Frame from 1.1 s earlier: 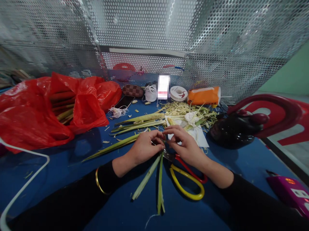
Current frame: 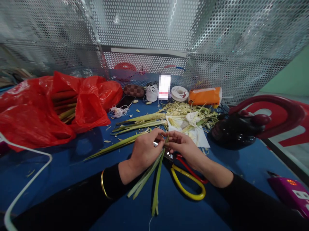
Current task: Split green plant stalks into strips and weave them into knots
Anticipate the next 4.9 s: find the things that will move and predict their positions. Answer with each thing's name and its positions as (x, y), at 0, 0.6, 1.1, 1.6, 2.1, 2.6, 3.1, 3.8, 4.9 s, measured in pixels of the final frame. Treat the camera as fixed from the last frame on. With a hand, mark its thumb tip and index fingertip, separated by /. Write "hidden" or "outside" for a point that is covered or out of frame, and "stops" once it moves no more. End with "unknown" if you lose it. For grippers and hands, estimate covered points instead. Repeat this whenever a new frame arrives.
bunch of split green leaf strips: (160, 158) (161, 156) (161, 157) (160, 156) (160, 154) (160, 155) (161, 156) (160, 152) (161, 149)
left hand: (160, 142)/(165, 136) (162, 141)/(168, 136) (162, 141)/(167, 138) (162, 140)/(169, 140) (161, 138)/(166, 139) (163, 139)/(167, 140) (164, 140)/(167, 141) (160, 136)/(161, 138) (162, 126)/(164, 132)
right hand: (164, 144)/(164, 137) (169, 140)/(165, 134) (167, 140)/(166, 142) (169, 139)/(172, 144) (171, 135)/(171, 138) (169, 139)/(173, 143) (169, 140)/(172, 143) (173, 135)/(177, 140) (174, 132)/(176, 139)

